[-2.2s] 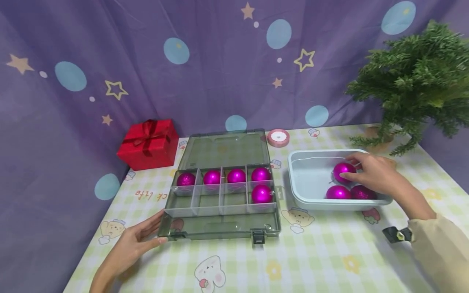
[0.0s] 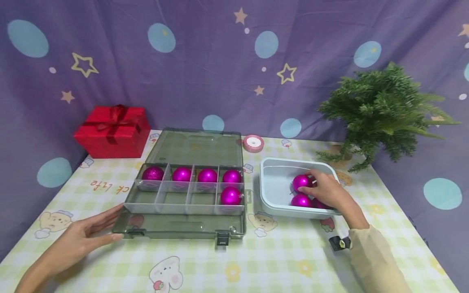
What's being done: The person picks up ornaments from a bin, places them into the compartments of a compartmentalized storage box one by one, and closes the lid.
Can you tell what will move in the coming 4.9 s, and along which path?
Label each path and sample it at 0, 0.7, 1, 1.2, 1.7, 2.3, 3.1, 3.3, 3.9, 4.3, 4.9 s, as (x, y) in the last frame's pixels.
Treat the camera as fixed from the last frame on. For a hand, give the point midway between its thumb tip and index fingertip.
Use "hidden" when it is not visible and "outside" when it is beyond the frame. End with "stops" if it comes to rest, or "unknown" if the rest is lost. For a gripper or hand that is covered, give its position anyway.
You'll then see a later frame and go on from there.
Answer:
shiny magenta ball ornament: (302, 184) (296, 179) (291, 174) (286, 172) (269, 170) (244, 171) (219, 181) (215, 183) (209, 187) (205, 197) (205, 197)
right hand: (294, 182) (291, 177) (288, 173) (283, 171) (266, 169) (241, 170) (213, 180) (210, 182) (203, 186) (209, 184) (241, 176)

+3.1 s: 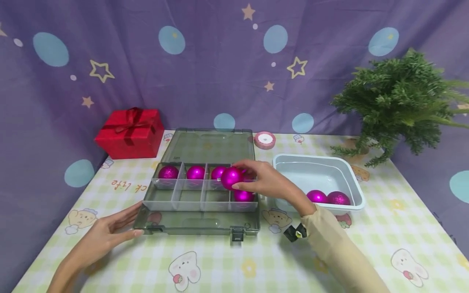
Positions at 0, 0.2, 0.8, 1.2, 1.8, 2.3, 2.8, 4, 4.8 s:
shiny magenta ball ornament: (232, 178) (229, 181) (222, 185) (218, 194) stops
shiny magenta ball ornament: (316, 197) (316, 197) (316, 197) (316, 197) (316, 197) (316, 197) (316, 197) (315, 197) (310, 183)
right hand: (227, 178) (223, 180) (217, 184) (223, 181) (253, 173) (286, 169) (307, 178) (309, 195) (307, 180)

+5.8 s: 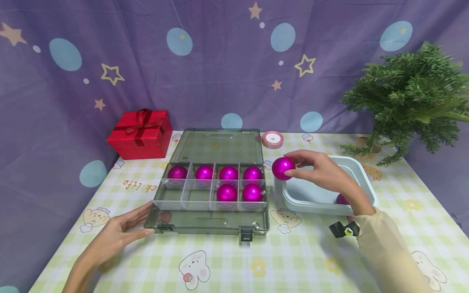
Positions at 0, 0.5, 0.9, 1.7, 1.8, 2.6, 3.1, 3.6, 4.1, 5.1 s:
shiny magenta ball ornament: (284, 168) (258, 168) (239, 171) (206, 178) (204, 179) (200, 194) stops
right hand: (280, 166) (254, 166) (235, 168) (200, 176) (198, 176) (225, 168) (264, 162) (300, 167) (330, 175) (340, 187)

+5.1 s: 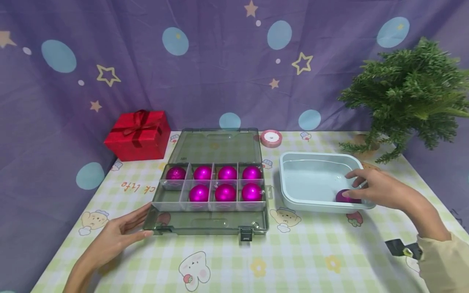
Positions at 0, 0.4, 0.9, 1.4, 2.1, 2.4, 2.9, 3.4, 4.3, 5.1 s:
glittery magenta ball ornament: (347, 196) (340, 196) (328, 192) (314, 174) (280, 170) (265, 168) (244, 168) (223, 171) (187, 181) (173, 185)
right hand: (339, 186) (338, 190) (322, 190) (310, 173) (276, 170) (261, 168) (239, 167) (218, 170) (181, 180) (168, 180)

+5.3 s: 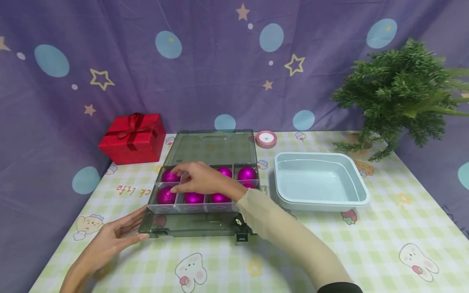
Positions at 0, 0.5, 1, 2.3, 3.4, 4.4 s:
translucent gray compartment box with hinged lid: (208, 184) (208, 184) (208, 184) (208, 184) (209, 184) (207, 174)
right hand: (166, 182) (184, 173) (216, 155) (252, 132) (246, 129) (254, 122)

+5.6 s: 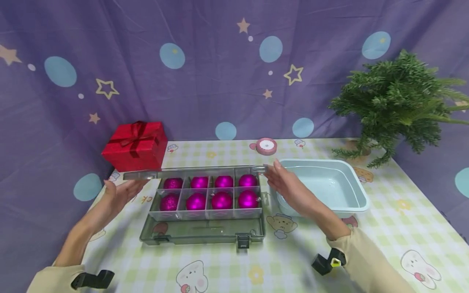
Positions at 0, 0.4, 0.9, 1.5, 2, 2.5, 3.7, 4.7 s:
left hand: (125, 178) (132, 194) (143, 209) (146, 216) (146, 216) (146, 215) (148, 218) (151, 218)
right hand: (265, 163) (261, 178) (256, 195) (251, 208) (248, 214) (248, 213) (247, 218) (248, 224)

